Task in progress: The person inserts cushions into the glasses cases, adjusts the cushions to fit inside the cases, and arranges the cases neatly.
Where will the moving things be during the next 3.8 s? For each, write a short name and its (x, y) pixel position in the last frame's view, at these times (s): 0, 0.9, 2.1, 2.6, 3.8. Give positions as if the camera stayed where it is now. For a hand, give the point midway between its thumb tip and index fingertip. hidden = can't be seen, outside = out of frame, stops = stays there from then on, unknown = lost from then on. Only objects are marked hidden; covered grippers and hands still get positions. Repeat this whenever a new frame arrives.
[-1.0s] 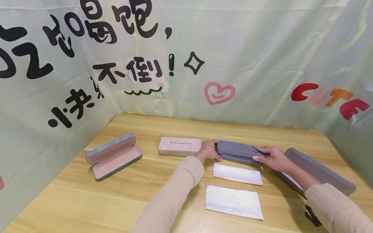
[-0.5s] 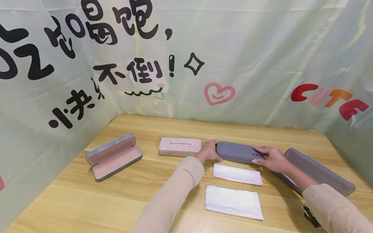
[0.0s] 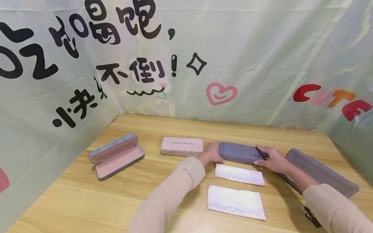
narrow white cloth cushion: (240, 175) (240, 175) (240, 175) (240, 176) (266, 168)
left hand: (225, 157) (224, 161) (225, 170) (225, 171) (247, 156)
right hand: (258, 155) (265, 163) (258, 174) (261, 179) (290, 176)

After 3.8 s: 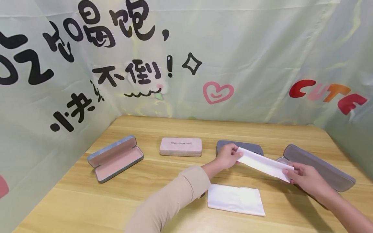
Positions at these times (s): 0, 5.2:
narrow white cloth cushion: (264, 164) (294, 182)
left hand: (245, 154) (271, 172)
right hand: (287, 171) (333, 181)

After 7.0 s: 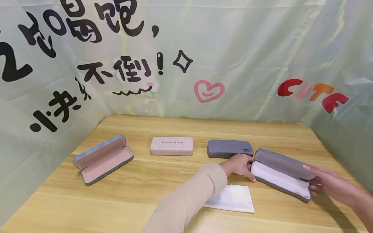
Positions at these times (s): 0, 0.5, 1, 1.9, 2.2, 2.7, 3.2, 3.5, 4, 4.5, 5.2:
left hand: (259, 171) (259, 171) (259, 171) (259, 171) (259, 171) (259, 171) (256, 171) (248, 169) (233, 167) (222, 175) (207, 184)

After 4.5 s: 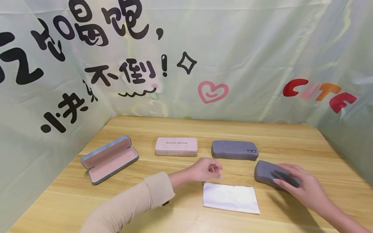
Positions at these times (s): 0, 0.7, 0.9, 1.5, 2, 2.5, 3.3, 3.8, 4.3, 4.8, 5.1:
wide white cloth cushion: (231, 197) (231, 197) (231, 197) (232, 198) (229, 198) (223, 184) (197, 168) (172, 167) (149, 169) (139, 166) (140, 166)
left hand: (226, 175) (211, 184) (210, 187) (212, 191) (210, 191) (208, 177) (181, 164) (155, 168) (132, 171) (124, 170) (125, 169)
right hand: (280, 174) (258, 184) (254, 189) (251, 192) (253, 195) (244, 182) (218, 163) (194, 158) (173, 161) (162, 157) (163, 157)

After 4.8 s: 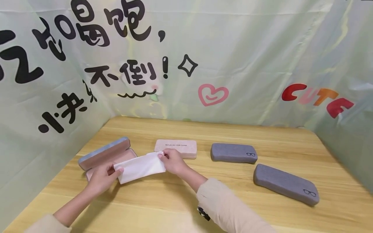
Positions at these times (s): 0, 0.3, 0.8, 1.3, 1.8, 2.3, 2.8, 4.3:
blue glasses case with pink lining: (107, 159) (107, 159) (107, 159) (107, 159) (113, 161) (113, 161) (118, 162) (128, 161)
left hand: (122, 172) (124, 170) (125, 172) (126, 171) (128, 174) (129, 174) (134, 178) (134, 176)
right hand: (162, 159) (162, 159) (165, 161) (165, 163) (166, 161) (164, 160) (152, 162) (160, 160)

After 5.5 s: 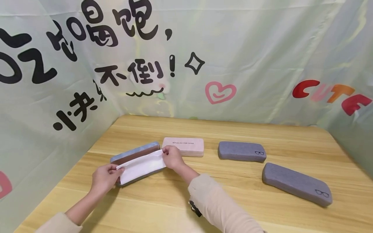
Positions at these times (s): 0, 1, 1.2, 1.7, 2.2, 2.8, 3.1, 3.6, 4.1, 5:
right hand: (164, 155) (162, 157) (161, 157) (164, 155) (162, 146) (162, 146) (162, 146) (161, 146) (158, 148) (158, 154)

